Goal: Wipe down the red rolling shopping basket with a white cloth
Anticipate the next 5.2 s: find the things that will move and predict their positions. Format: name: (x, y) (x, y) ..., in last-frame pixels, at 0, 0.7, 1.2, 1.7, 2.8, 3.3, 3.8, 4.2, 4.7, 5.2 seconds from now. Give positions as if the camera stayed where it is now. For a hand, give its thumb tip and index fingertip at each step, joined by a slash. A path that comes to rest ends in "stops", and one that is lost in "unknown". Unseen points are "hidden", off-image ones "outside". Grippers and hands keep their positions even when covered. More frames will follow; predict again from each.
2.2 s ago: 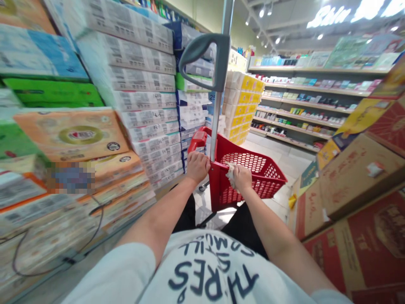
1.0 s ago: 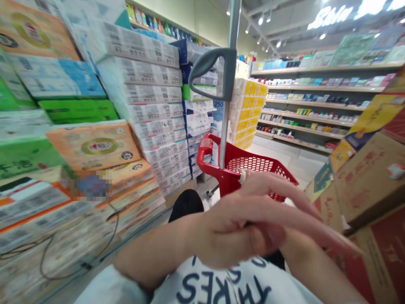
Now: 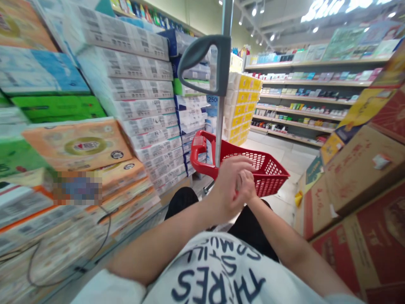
white cloth: (234, 174) (230, 174) (232, 175) (239, 151) (231, 170) (231, 166) (234, 172) (239, 156) (234, 167) (232, 166)
left hand: (247, 193)/(247, 176) (215, 161)/(213, 163) (213, 161)/(211, 162) stops

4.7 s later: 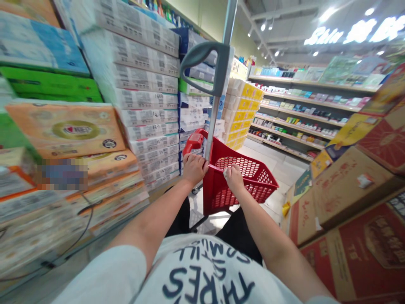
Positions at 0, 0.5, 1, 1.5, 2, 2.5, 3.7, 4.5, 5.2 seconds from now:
white cloth: (229, 171) (228, 170) (226, 169) (217, 168) (216, 166) hidden (222, 183) stops

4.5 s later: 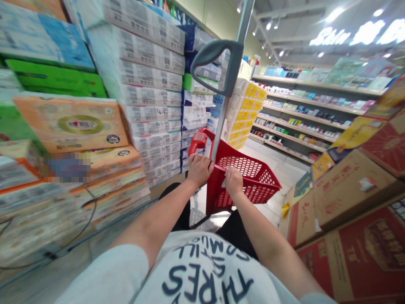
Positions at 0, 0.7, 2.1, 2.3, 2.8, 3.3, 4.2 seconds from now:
white cloth: (225, 182) (225, 182) (226, 183) (226, 185) (227, 183) (221, 167) (220, 169)
right hand: (229, 170)/(225, 172) (230, 171)/(227, 172) (229, 172)/(228, 173) (230, 170)/(227, 174) (231, 170)/(227, 175) (222, 164)/(220, 169) (221, 166)/(217, 168)

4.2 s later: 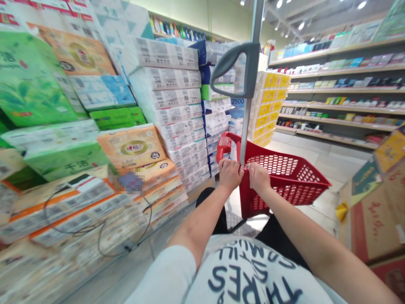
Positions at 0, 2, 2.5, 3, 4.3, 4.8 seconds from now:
white cloth: (251, 169) (246, 160) hidden hidden hidden (242, 165)
right hand: (252, 166)/(248, 169) (243, 157)/(243, 153) (236, 159)/(228, 158) (240, 157)/(235, 156) (238, 164)/(239, 156) (250, 159)/(246, 155)

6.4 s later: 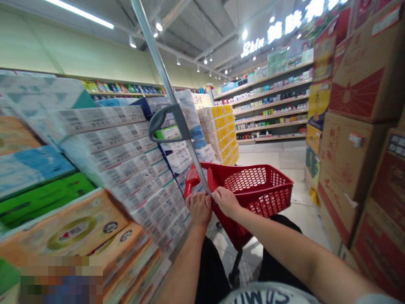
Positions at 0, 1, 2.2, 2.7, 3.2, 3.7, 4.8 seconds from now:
white cloth: hidden (222, 202) (223, 203) (226, 194) (220, 196) (211, 193) (227, 185)
red rolling shopping basket: (248, 196) (248, 196) (249, 197) (248, 194) (247, 189) (247, 183) (249, 179)
left hand: (207, 196)/(208, 196) (210, 196)/(211, 195) (209, 196)/(209, 195) (208, 195)/(208, 195) (204, 195)/(205, 195) (196, 189)/(198, 190) (210, 183)/(212, 184)
right hand: (215, 191)/(214, 194) (222, 194)/(220, 192) (224, 196)/(221, 190) (227, 192)/(222, 188) (219, 200)/(215, 191) (211, 195)/(208, 189) (226, 186)/(224, 183)

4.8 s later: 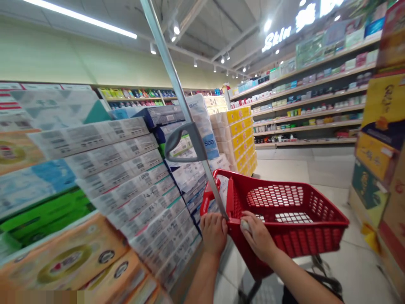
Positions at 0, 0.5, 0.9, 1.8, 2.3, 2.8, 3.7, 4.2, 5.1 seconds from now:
white cloth: (245, 225) (228, 236) (219, 255) (215, 256) (207, 263) (219, 240) (211, 257) (213, 258) (215, 255)
red rolling shopping basket: (278, 222) (268, 251) (263, 257) (258, 257) (258, 256) (257, 255) (257, 260) stops
left hand: (222, 220)/(224, 220) (208, 245)/(204, 242) (200, 254)/(196, 251) (193, 258)/(193, 257) (193, 257)/(193, 255) (193, 257)/(192, 253) (193, 259)/(193, 257) stops
right hand: (244, 227)/(240, 221) (225, 236)/(221, 230) (216, 243)/(218, 247) (214, 241)/(217, 245) (213, 272)/(201, 258) (221, 238)/(218, 220) (209, 263)/(205, 249) (209, 260)/(209, 252) (216, 255)/(215, 251)

